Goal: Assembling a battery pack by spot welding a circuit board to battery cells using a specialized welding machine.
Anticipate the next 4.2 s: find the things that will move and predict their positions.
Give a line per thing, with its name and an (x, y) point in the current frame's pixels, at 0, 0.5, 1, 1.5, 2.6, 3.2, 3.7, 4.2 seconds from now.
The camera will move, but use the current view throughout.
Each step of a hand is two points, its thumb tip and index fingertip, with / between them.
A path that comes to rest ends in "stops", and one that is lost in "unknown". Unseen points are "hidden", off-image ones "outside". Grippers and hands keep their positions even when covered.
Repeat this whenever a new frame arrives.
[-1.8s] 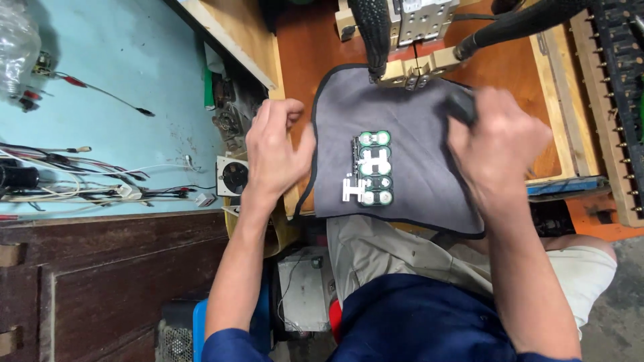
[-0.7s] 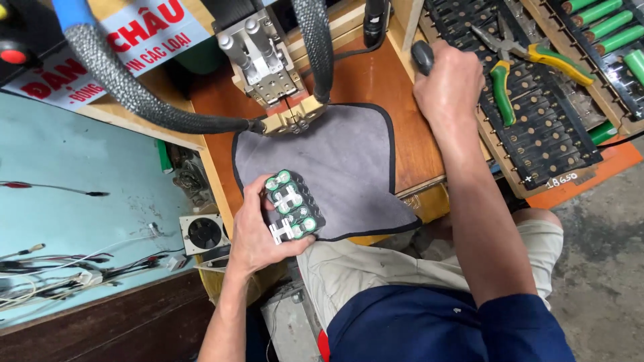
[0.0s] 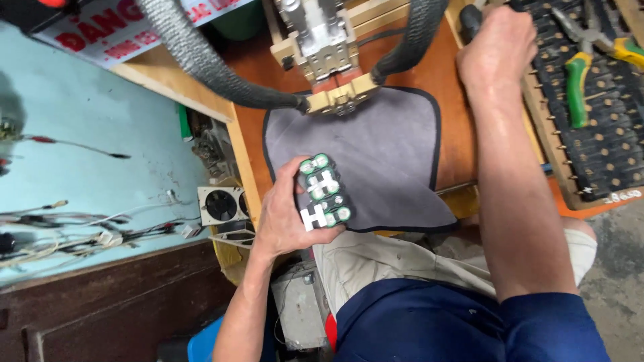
green-cell battery pack with circuit board: (323, 191) (325, 192) (327, 189) (327, 190) (329, 189) (329, 197) (330, 195) (356, 156)
gray cloth with black trim: (357, 161) (357, 161) (357, 161) (357, 161) (357, 161) (359, 163) (372, 144) (372, 145)
black-handled screwdriver: (473, 24) hidden hidden hidden (497, 33) (433, 113) (454, 98) (457, 105)
small nickel strip: hidden hidden hidden hidden hidden (411, 119) (425, 103) (428, 108)
left hand: (341, 229)/(310, 160) (339, 226)/(306, 160) (337, 231)/(306, 158) (338, 232)/(306, 159) (336, 231)/(304, 160) (338, 238)/(315, 166) (338, 247)/(321, 159) (363, 200)/(341, 123)
right hand: (478, 46)/(481, 35) (480, 47)/(492, 33) (487, 52)/(505, 30) (484, 56)/(508, 31) (500, 62)/(512, 48) (438, 111)/(432, 113) (457, 87)/(450, 90) (447, 95)/(451, 117)

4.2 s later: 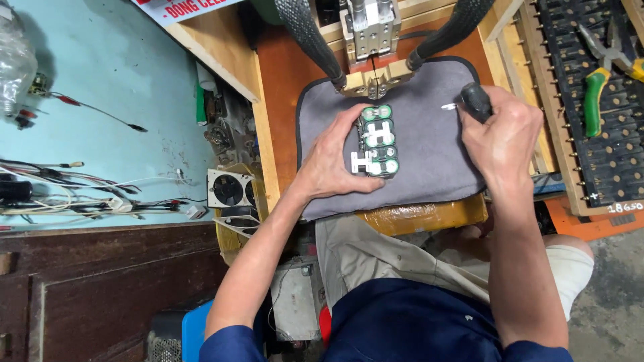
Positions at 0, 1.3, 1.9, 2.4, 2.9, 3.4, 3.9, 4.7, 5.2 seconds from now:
green-cell battery pack with circuit board: (377, 142) (376, 137) (376, 137) (378, 136) (376, 136) (374, 137) (373, 134) (378, 115) (378, 113)
black-handled screwdriver: (478, 105) (415, 181) (402, 180) (400, 182) (403, 178) (407, 173) (400, 175) (398, 152) (397, 151)
left hand: (380, 182)/(368, 107) (389, 185)/(365, 103) (386, 182)/(365, 102) (383, 182)/(365, 105) (386, 184)/(363, 103) (380, 183)/(360, 105) (382, 180)/(362, 102) (391, 163)/(366, 86) (388, 157)/(370, 88)
right hand: (469, 95)/(470, 116) (385, 151)/(400, 156) (373, 150)/(388, 160) (371, 150)/(386, 160) (381, 143)/(387, 156) (387, 141)/(396, 154) (383, 142)/(386, 156) (387, 122)/(387, 137) (386, 120)/(385, 134)

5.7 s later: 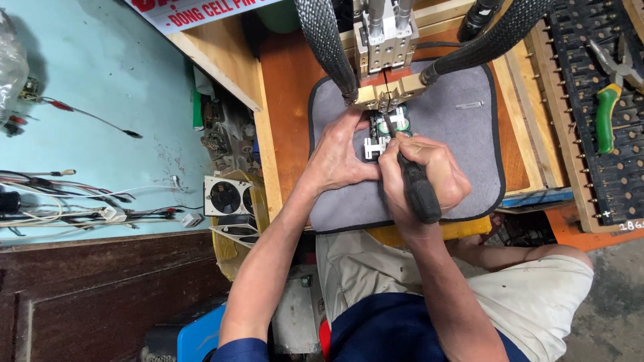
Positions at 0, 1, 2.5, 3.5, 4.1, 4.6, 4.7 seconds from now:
left hand: (401, 171)/(381, 105) (397, 168)/(380, 112) (396, 172)/(371, 104) (398, 177)/(368, 113) (398, 166)/(367, 117) stops

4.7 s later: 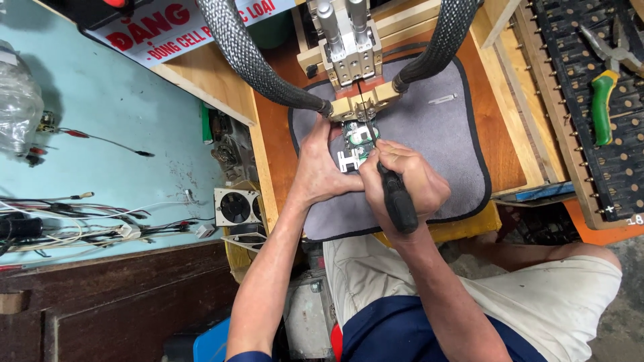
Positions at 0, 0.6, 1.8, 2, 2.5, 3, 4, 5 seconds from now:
black-handled screwdriver: (389, 179) (389, 179) (388, 181) (389, 181) (442, 179) (445, 173) (401, 183) (455, 168)
right hand: (377, 146)/(377, 160) (376, 146)/(375, 159) (376, 149)/(376, 162) (378, 148)/(375, 163) (422, 147)/(433, 158) (425, 145)/(437, 152) (381, 149)/(388, 160) (431, 140)/(440, 143)

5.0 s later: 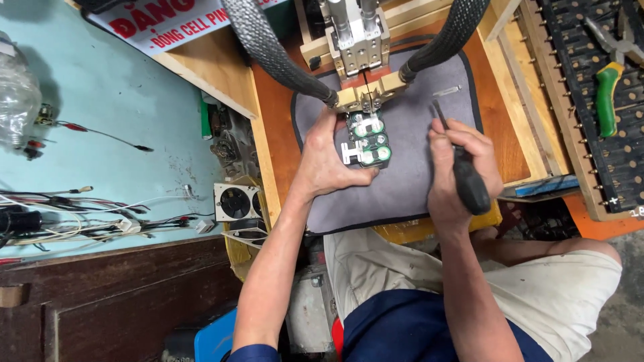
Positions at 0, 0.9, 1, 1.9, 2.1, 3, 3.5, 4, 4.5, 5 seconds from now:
green-cell battery pack with circuit board: (367, 134) (367, 131) (367, 131) (367, 131) (367, 131) (373, 128) (379, 142) (380, 129) stops
black-handled screwdriver: (460, 158) (446, 155) stops
left hand: (381, 166)/(356, 113) (382, 164)/(354, 119) (382, 166)/(354, 121) (381, 166)/(354, 121) (380, 165)/(354, 120) (388, 165)/(356, 116) (386, 187)/(367, 116) (392, 170)/(367, 115) stops
right hand: (436, 131)/(445, 133) (424, 129)/(429, 128) (423, 129)/(429, 129) (426, 130)/(431, 130) (426, 130)/(431, 131) (430, 130)/(436, 129) stops

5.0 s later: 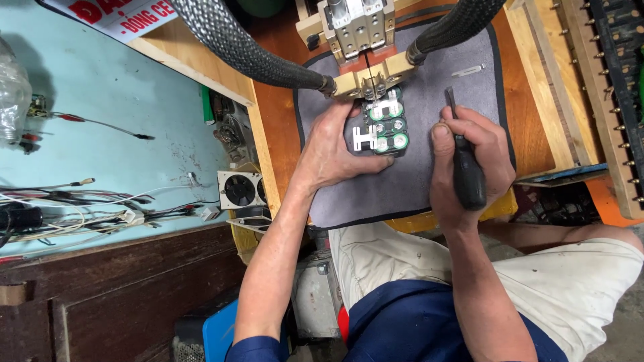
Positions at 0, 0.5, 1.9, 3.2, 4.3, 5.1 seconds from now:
green-cell battery pack with circuit board: (384, 121) (384, 120) (381, 121) (370, 193) (359, 201) (358, 204)
black-handled screwdriver: (463, 149) (462, 150) (462, 152) (423, 149) (424, 139) (424, 139)
left hand: (397, 165)/(368, 105) (396, 166)/(369, 104) (393, 165)/(370, 105) (377, 231)/(352, 147) (359, 230)/(349, 162) (361, 235)/(345, 163)
right hand: (441, 121)/(448, 120) (440, 120)/(447, 121) (441, 122)/(445, 123) (422, 153)/(405, 128) (384, 195)/(387, 182) (394, 188)/(386, 197)

